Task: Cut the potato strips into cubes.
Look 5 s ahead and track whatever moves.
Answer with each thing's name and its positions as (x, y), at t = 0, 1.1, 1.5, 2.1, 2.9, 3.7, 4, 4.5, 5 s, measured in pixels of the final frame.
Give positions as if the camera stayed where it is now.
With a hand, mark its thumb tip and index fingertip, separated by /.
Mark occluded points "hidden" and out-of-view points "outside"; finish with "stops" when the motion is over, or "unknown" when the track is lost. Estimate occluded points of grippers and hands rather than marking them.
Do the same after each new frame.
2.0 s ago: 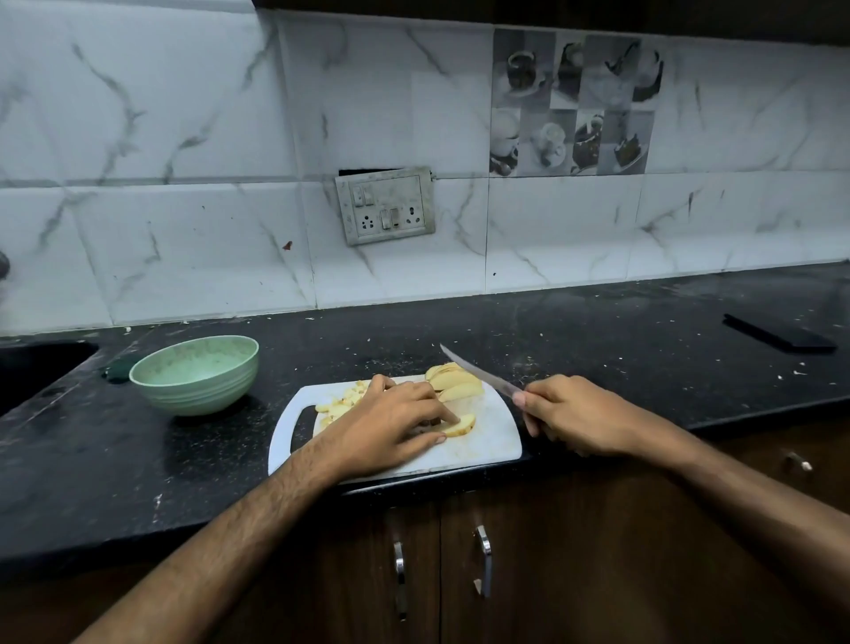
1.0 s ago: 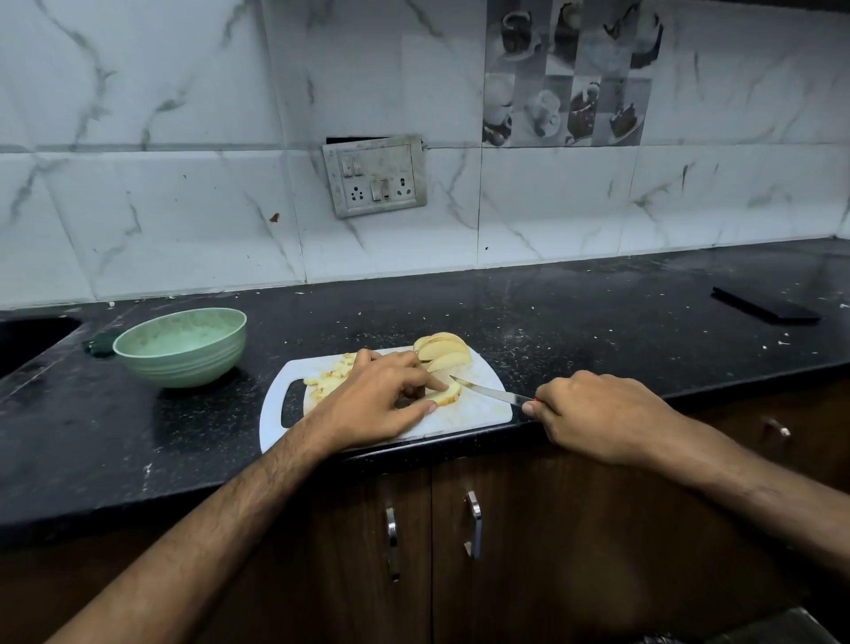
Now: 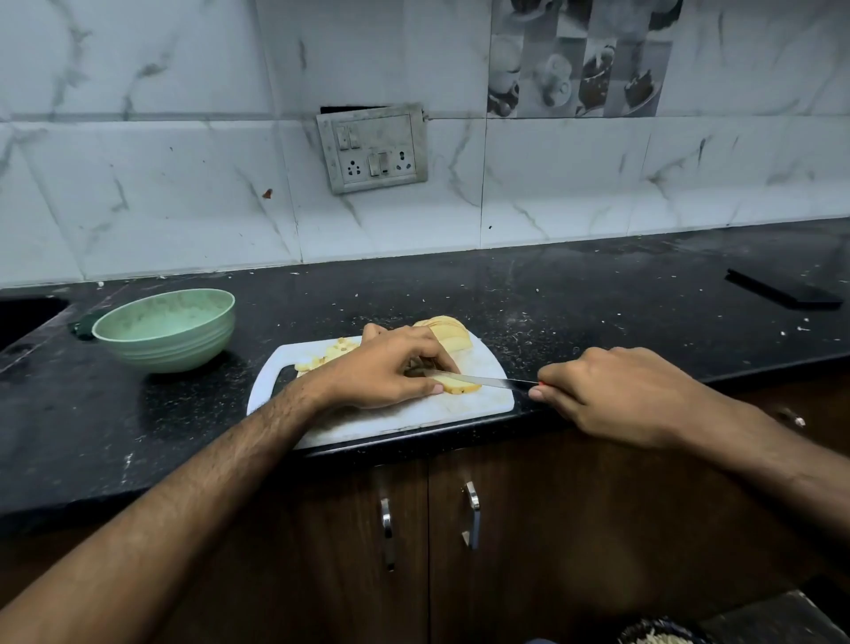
small knife with orange and black handle: (502, 382) (494, 387) (485, 404) (499, 372) (506, 380) (523, 388) (511, 391) (506, 384) (504, 396)
left hand: (443, 382)/(457, 371) (445, 385)/(459, 370) (442, 387)/(456, 362) (441, 386)/(443, 375) (443, 384)/(429, 372) stops
right hand: (526, 385)/(559, 399) (506, 393)/(538, 413) (499, 418)/(518, 411) (525, 372)/(571, 388) (533, 380)/(575, 397) (544, 392)/(577, 417) (529, 397)/(551, 409) (523, 389)/(556, 410) (525, 408)/(535, 413)

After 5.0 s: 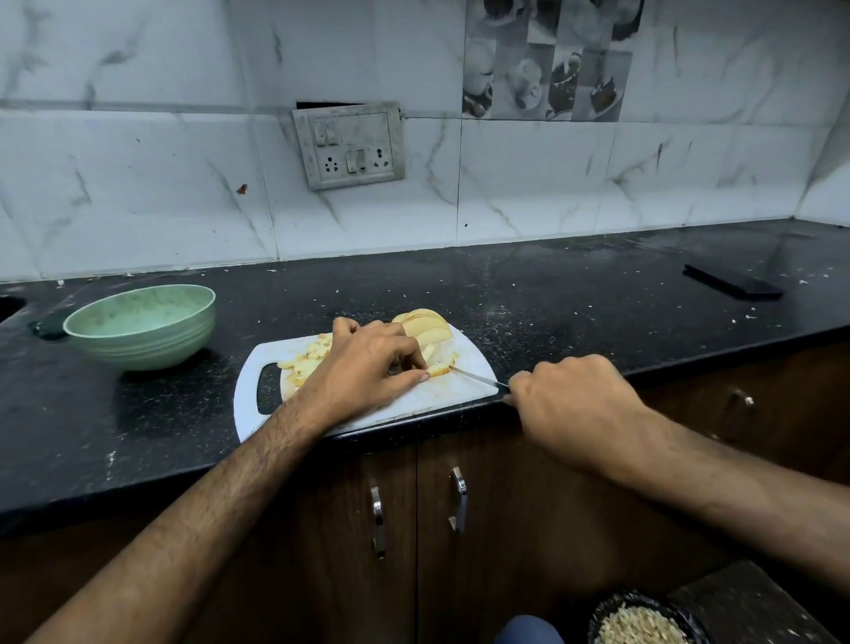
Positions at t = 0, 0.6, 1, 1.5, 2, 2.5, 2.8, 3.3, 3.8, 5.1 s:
small knife with orange and black handle: (490, 381) (481, 389) (474, 384) (472, 391) (456, 401) (467, 381) (472, 388) (466, 391) (473, 388) (473, 390)
potato slice: (440, 364) (436, 364) (436, 364) (432, 365) (431, 367) (436, 365) (435, 364) (437, 364) (424, 366) (421, 377)
left hand: (429, 369)/(421, 365) (407, 366)/(423, 366) (414, 372)/(416, 367) (410, 376)/(403, 377) (412, 381)/(406, 354) (413, 374)/(412, 349) (412, 368)/(416, 347) (409, 360)/(443, 344) (401, 334)/(420, 349) (411, 384)/(395, 385)
right hand: (510, 391)/(519, 396) (503, 401)/(512, 404) (489, 392)/(515, 406) (495, 404)/(505, 409) (478, 420)/(497, 429) (488, 385)/(523, 396) (494, 392)/(513, 394) (488, 399)/(507, 402) (497, 392)/(515, 397) (493, 396)/(511, 403)

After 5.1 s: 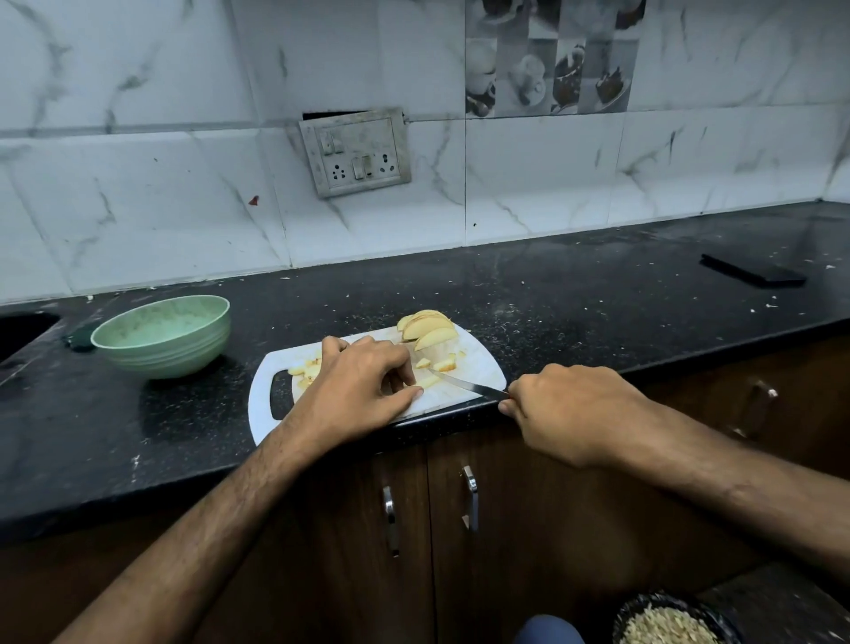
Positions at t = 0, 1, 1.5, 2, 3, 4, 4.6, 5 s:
small knife with orange and black handle: (478, 389) (470, 390) (465, 404) (457, 408) (450, 412) (463, 308) stops
potato slice: (428, 377) (415, 387) (414, 390) (408, 395) (403, 395) hidden hidden hidden
left hand: (418, 384)/(402, 385) (399, 399)/(409, 392) (400, 399)/(401, 397) (398, 402)/(396, 400) (393, 402)/(386, 402) (465, 356)/(469, 357) (419, 345)/(406, 348) (434, 328)/(428, 326)
right hand: (497, 393)/(517, 401) (493, 398)/(514, 403) (490, 408)/(503, 413) (482, 419)/(504, 420) (475, 423)/(497, 424) (474, 324)/(485, 329) stops

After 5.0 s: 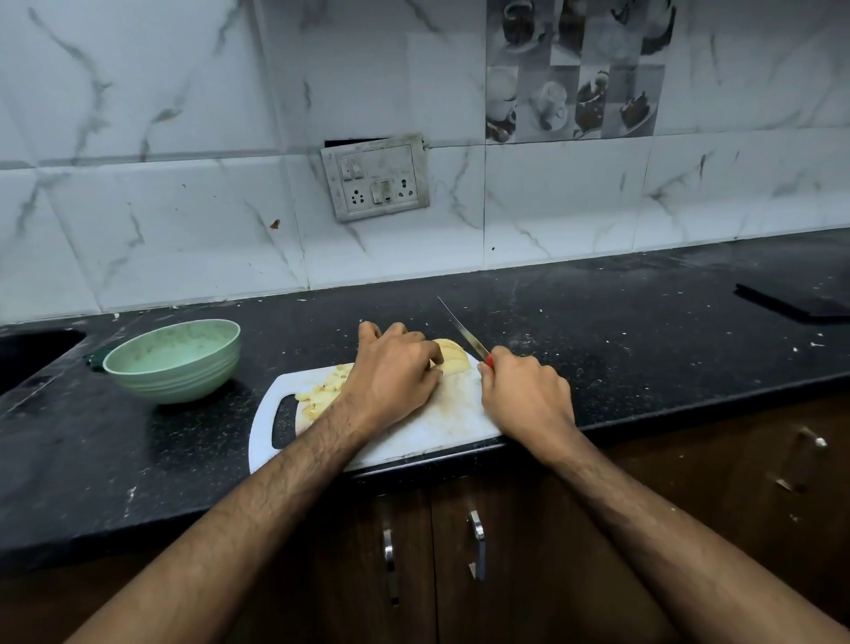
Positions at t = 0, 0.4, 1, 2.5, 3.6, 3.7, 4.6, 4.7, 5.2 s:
small knife with orange and black handle: (473, 340) (471, 339) (467, 355) (475, 416) (507, 422) (520, 432) (495, 420) (496, 424) (489, 413)
potato slice with skin: (453, 365) (455, 368) (457, 410) (453, 410) (450, 409) (451, 408) (444, 409) stops
left hand: (443, 361)/(437, 357) (439, 360)/(446, 356) (437, 403)/(442, 403) (448, 409)/(458, 394) (442, 404)/(446, 392) (444, 403)/(446, 391) (433, 413)/(440, 403) (433, 417)/(440, 407) (432, 422)/(426, 419)
right hand: (483, 358)/(496, 361) (483, 358)/(496, 361) (481, 371)/(502, 395) (483, 425)/(501, 430) (532, 434)/(573, 461) (543, 441)/(572, 465) (515, 421)/(542, 442) (511, 432)/(536, 445) (512, 422)/(539, 431)

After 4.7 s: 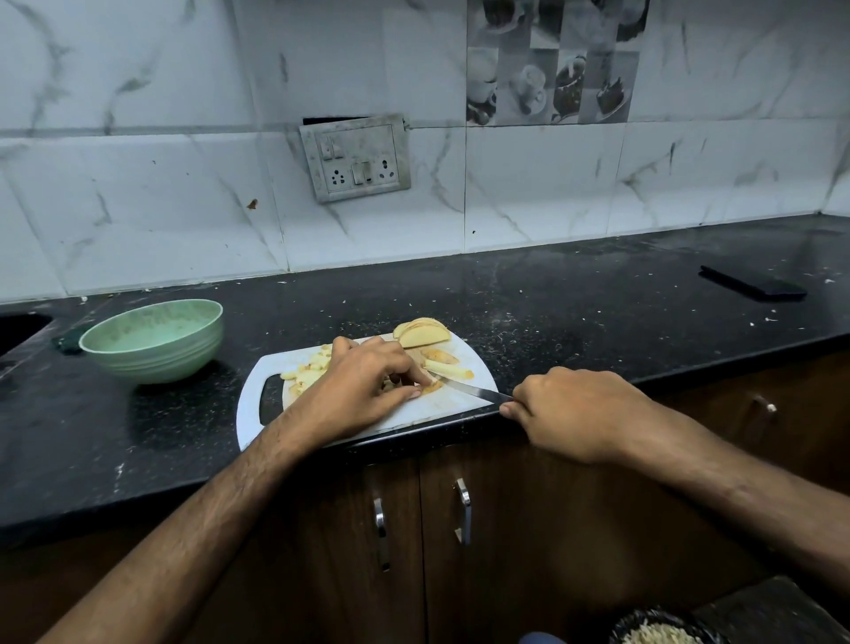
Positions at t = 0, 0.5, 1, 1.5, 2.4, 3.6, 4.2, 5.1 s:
small knife with orange and black handle: (482, 393) (476, 382) (473, 402) (469, 405) (449, 414) (455, 328) (456, 330) (478, 397)
potato strip: (449, 369) (449, 369) (449, 369) (449, 369) (449, 369) (449, 369) (438, 369) (428, 383)
left hand: (421, 390)/(428, 381) (420, 395)/(415, 392) (415, 388)/(417, 385) (414, 386)/(416, 388) (412, 394)/(402, 365) (409, 359)/(397, 361) (417, 366)/(430, 356) (409, 388)/(426, 375)
right hand: (497, 399)/(520, 412) (499, 389)/(522, 398) (494, 411)/(506, 414) (487, 414)/(509, 424) (476, 426)/(493, 428) (471, 340)/(483, 357) (474, 345)/(494, 374) (499, 405)/(509, 408)

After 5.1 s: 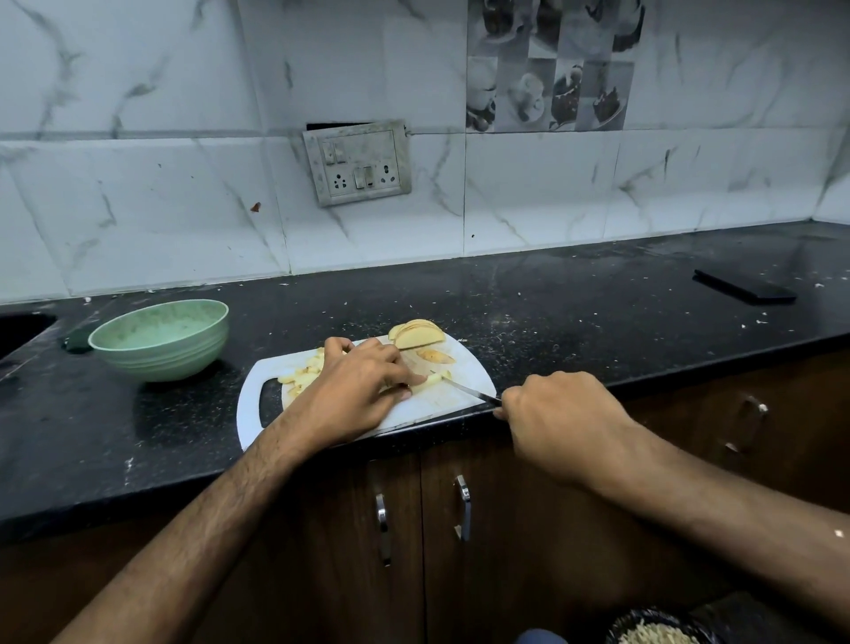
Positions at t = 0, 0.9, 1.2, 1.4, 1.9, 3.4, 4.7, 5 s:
small knife with orange and black handle: (478, 394) (467, 389) (465, 403) (466, 396) (458, 407) (446, 318) (474, 312) (483, 354)
left hand: (411, 386)/(427, 373) (399, 394)/(410, 387) (399, 395)/(409, 388) (398, 396)/(401, 391) (403, 394)/(400, 390) (424, 361)/(418, 364) (443, 344)/(436, 336) (431, 363)/(426, 354)
right hand: (499, 402)/(508, 405) (490, 392)/(511, 403) (485, 406)/(500, 409) (485, 398)/(505, 406) (476, 409)/(497, 414) (463, 330)/(474, 343) (493, 323)/(517, 353) (503, 361)/(531, 389)

